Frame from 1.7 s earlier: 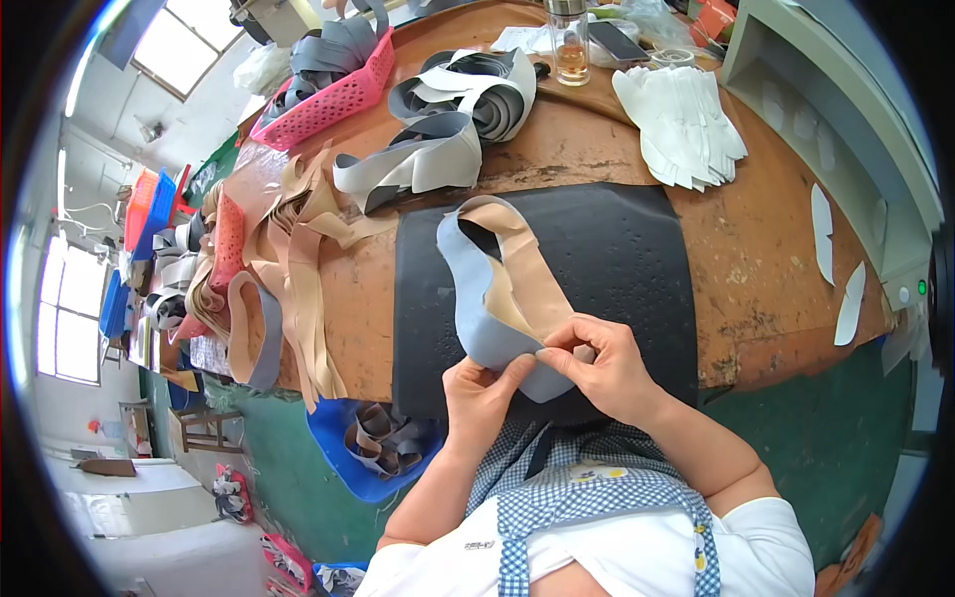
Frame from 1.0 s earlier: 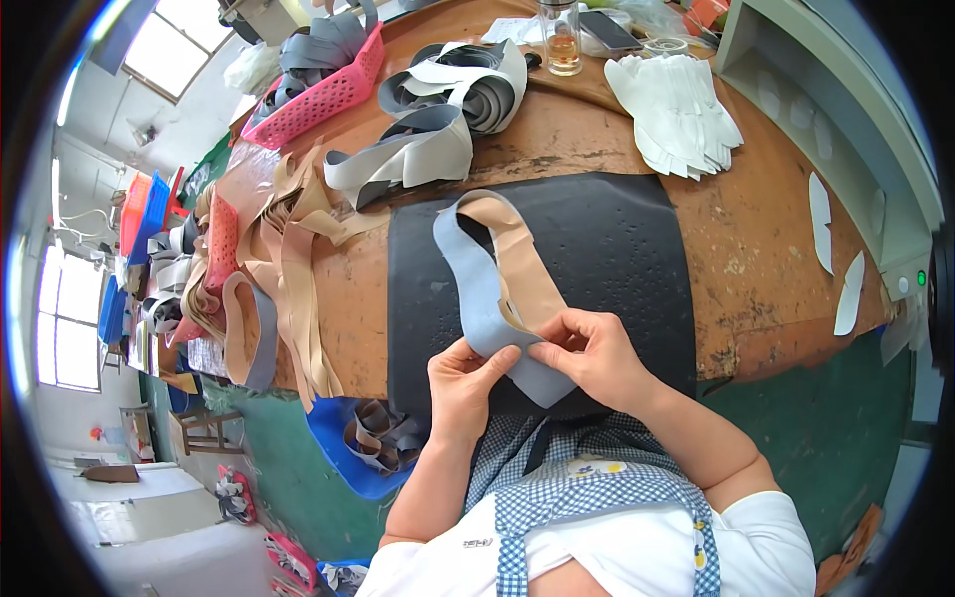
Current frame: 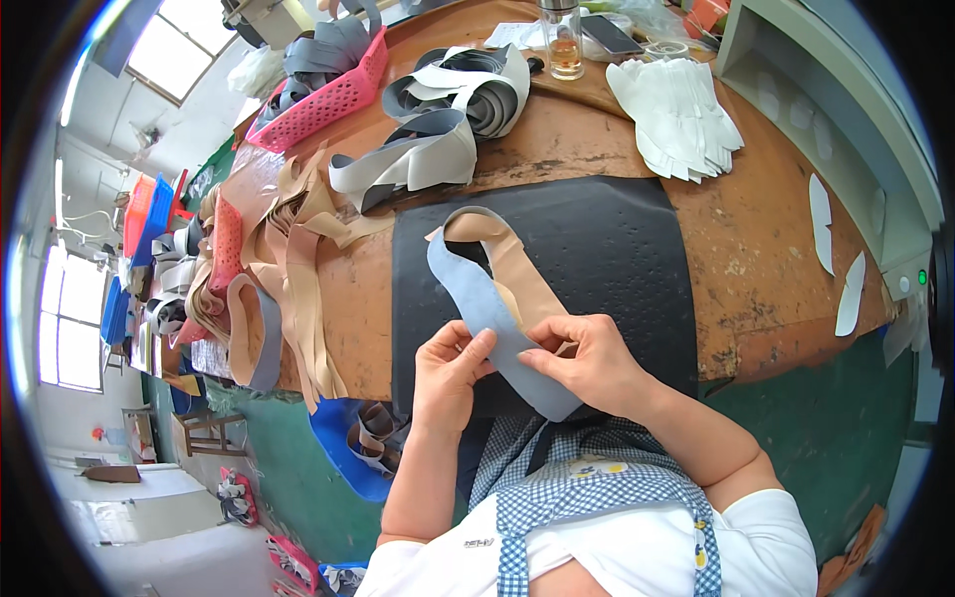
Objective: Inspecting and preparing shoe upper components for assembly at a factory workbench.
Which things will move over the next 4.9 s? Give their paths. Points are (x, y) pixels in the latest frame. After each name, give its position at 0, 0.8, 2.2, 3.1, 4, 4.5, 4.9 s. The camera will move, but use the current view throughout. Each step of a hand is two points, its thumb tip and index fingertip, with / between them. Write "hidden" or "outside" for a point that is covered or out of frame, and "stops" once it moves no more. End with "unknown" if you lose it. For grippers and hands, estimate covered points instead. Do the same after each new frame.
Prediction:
blue shoe upper with tan lining: (497, 306) (427, 248) (567, 305) (569, 313) (568, 309) (574, 306) (576, 304)
left hand: (488, 333)/(491, 330) (400, 206)/(381, 197) (558, 359)/(558, 334) (553, 358)/(544, 323) (553, 373)/(542, 331) (568, 377)/(569, 321) (612, 394)/(586, 323)
right hand: (523, 359)/(521, 345) (578, 285)/(570, 268) (590, 356)/(576, 322) (588, 349)/(590, 335) (608, 321)/(623, 327) (610, 339)/(619, 329) (623, 321)/(632, 322)

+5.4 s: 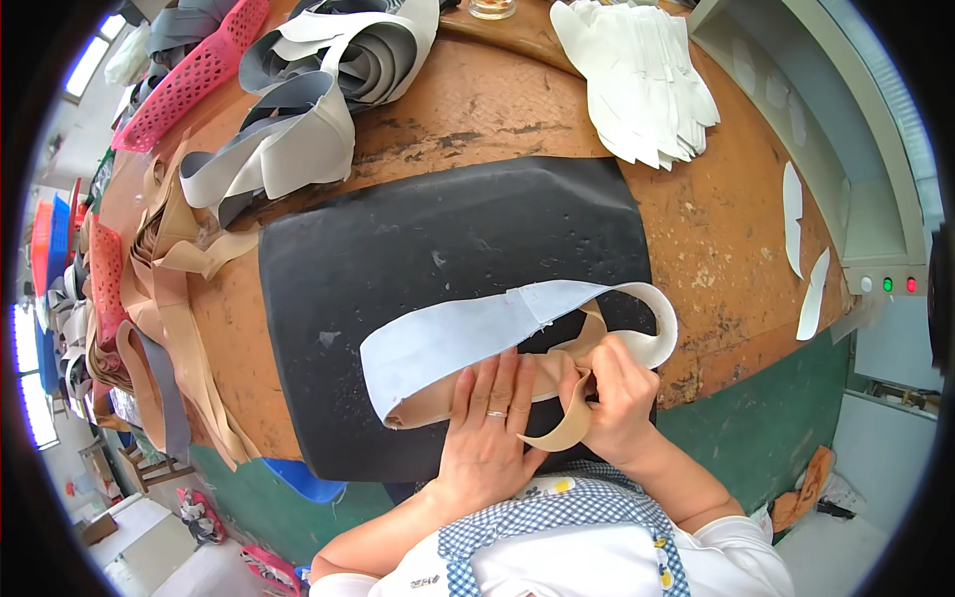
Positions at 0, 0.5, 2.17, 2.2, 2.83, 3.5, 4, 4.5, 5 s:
blue shoe upper with tan lining: (507, 340) (510, 342) (524, 341) (524, 341) (494, 368) (462, 364) (475, 361) (484, 355) (462, 364)
left hand: (551, 435)/(526, 360) (548, 437)/(559, 374) (545, 429)/(562, 370) (545, 429)/(561, 370) (555, 425)/(561, 363) (513, 355)/(497, 323) (559, 387)/(559, 357) (500, 370)/(488, 346) (528, 414)/(542, 378)
right hand: (569, 368)/(586, 375) (589, 378)/(590, 364) (615, 340)/(625, 338) (615, 340)/(624, 338) (603, 359)/(607, 349) (576, 350)/(582, 339) (594, 351)/(602, 345) (597, 347)/(590, 334) (556, 342)/(561, 336)

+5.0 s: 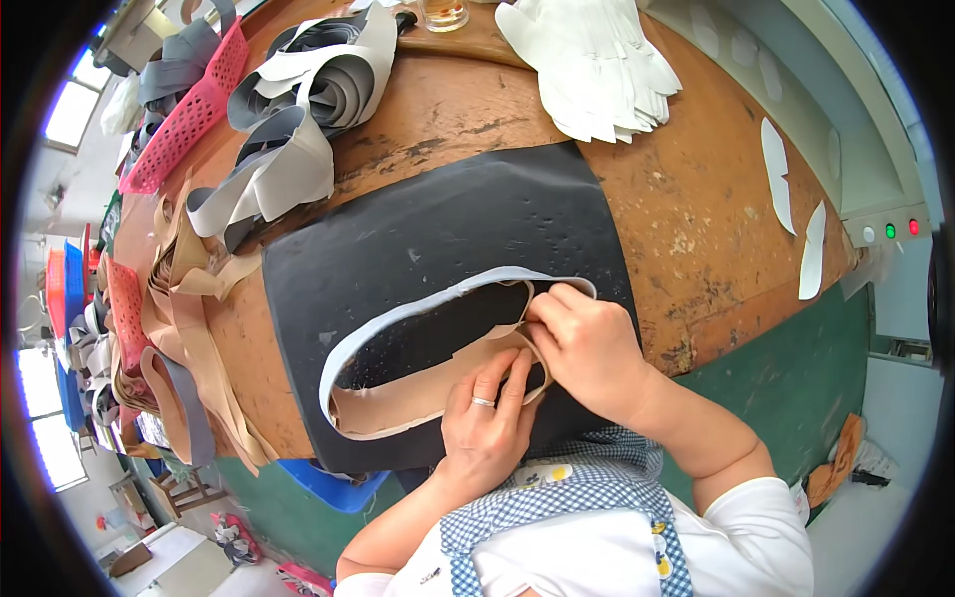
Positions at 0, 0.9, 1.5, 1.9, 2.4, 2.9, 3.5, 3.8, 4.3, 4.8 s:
blue shoe upper with tan lining: (448, 351) (451, 348) (475, 351) (477, 346) (471, 338) (474, 336) (465, 335) (442, 337) (446, 348) (459, 376)
left hand: (519, 396)/(525, 357) (522, 391)/(522, 336) (542, 399)/(529, 346) (554, 392)/(555, 338) (552, 351)/(563, 303) (548, 348)/(561, 308) (544, 358)/(575, 325) (467, 382)/(471, 370) (344, 331)/(333, 318) (385, 355)/(381, 366)
right hand: (535, 322)/(539, 316) (546, 320)/(556, 317) (597, 321)/(603, 323) (593, 319)/(600, 317) (604, 323)/(611, 323) (603, 323)/(613, 328) (608, 300)/(624, 288) (569, 297)/(569, 280) (349, 305)/(335, 281) (409, 336)/(420, 329)

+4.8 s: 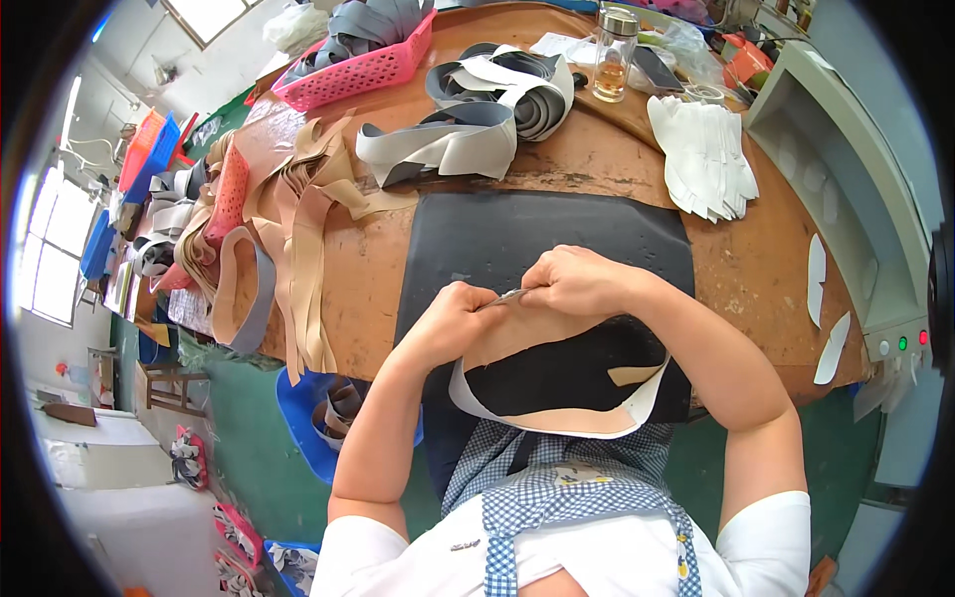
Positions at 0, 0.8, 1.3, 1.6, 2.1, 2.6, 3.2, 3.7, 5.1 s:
blue shoe upper with tan lining: (552, 351) (542, 288) (548, 219) (557, 230) (565, 240) (555, 271) (535, 272) (541, 300) (529, 364)
left hand: (500, 312)/(487, 324) (488, 234)/(516, 182) (517, 266)/(516, 233) (525, 287)/(521, 255) (527, 297)/(524, 271) (502, 300)/(502, 276) (437, 251)/(430, 238) (611, 368)/(599, 358) (578, 377)/(578, 362)
right hand: (531, 302)/(534, 305) (556, 216)/(534, 219) (574, 289)/(567, 268) (561, 304)/(572, 293) (563, 306)/(576, 301) (602, 329)/(600, 316) (627, 247)/(623, 237) (634, 321)/(633, 321) (625, 356)/(612, 333)

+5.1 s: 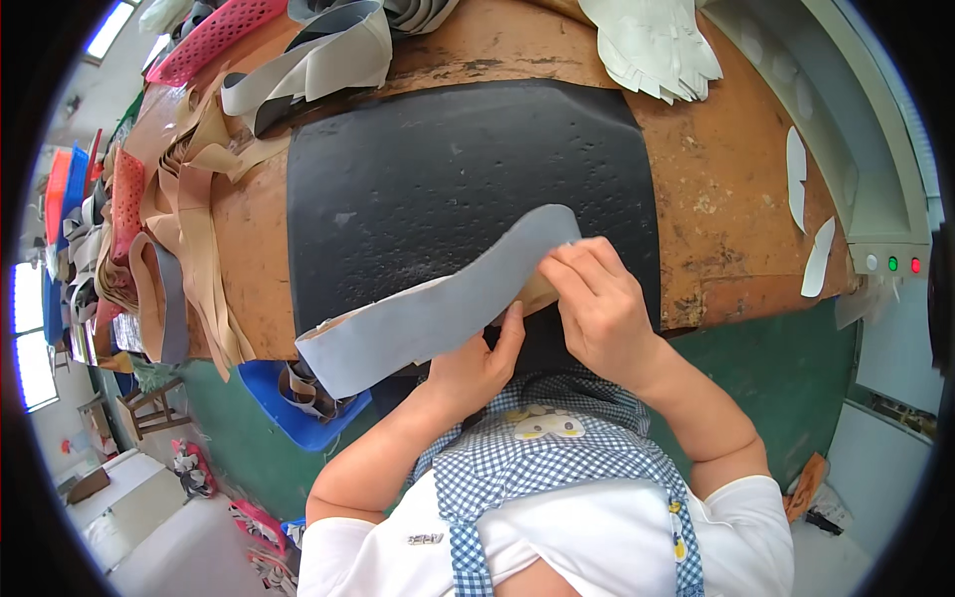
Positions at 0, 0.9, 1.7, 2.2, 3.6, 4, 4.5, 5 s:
blue shoe upper with tan lining: (448, 306) (441, 298) (456, 292) (468, 287) (495, 267) (539, 223) (530, 200) (547, 197)
left hand: (514, 310)/(513, 291) (472, 341)/(492, 303) (516, 375)/(519, 305) (535, 378)/(538, 299) (598, 339)/(577, 254) (598, 330)/(590, 230) (596, 253)/(594, 234) (592, 232)/(588, 228)
right hand: (570, 279)/(548, 254) (545, 312)/(526, 263) (561, 266)/(558, 252) (584, 251)/(578, 239) (624, 239)/(633, 246) (652, 217)/(659, 208) (618, 242)/(611, 213) (634, 254)/(626, 230)

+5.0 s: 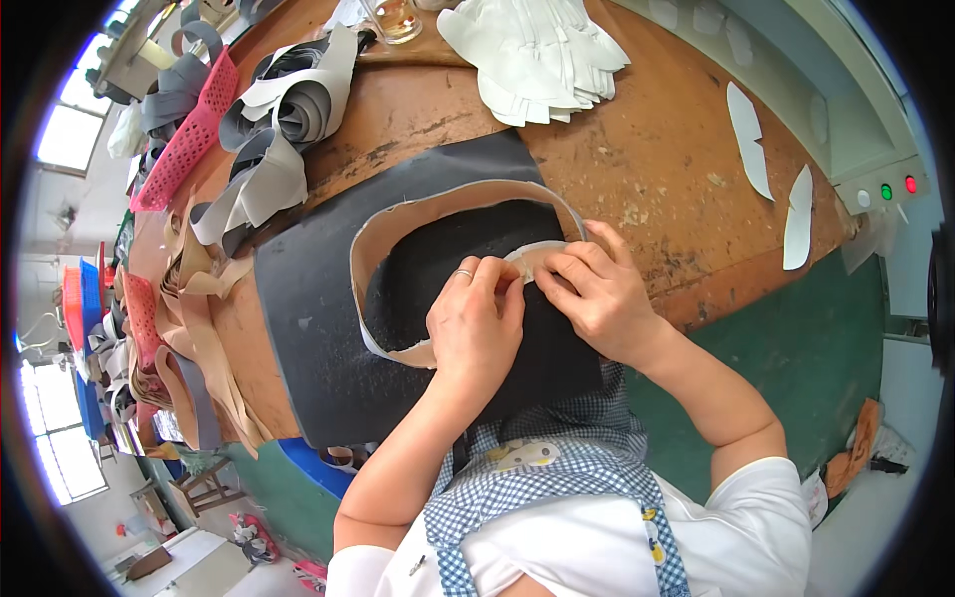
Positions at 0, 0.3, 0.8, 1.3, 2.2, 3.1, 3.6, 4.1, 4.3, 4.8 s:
blue shoe upper with tan lining: (460, 266) (458, 266) (457, 267) (453, 268) (486, 264) (443, 263) (409, 268) (439, 261) (433, 262) (421, 281)
left hand: (513, 285)/(505, 283) (505, 283)/(493, 283) (512, 286)/(508, 283) (508, 269)/(499, 260) (513, 323)/(516, 285) (409, 337)/(409, 329) (406, 322)/(424, 298) (393, 311)/(418, 322) (370, 307)/(395, 317) (492, 371)/(488, 346)
right hand: (561, 293)/(546, 273) (552, 305)/(540, 283) (556, 307)/(539, 283) (562, 313)/(540, 294) (580, 274)/(573, 252) (529, 319)/(540, 307) (473, 348)/(473, 352) (484, 173)/(493, 152) (471, 170)/(472, 148) (514, 260)/(519, 236)

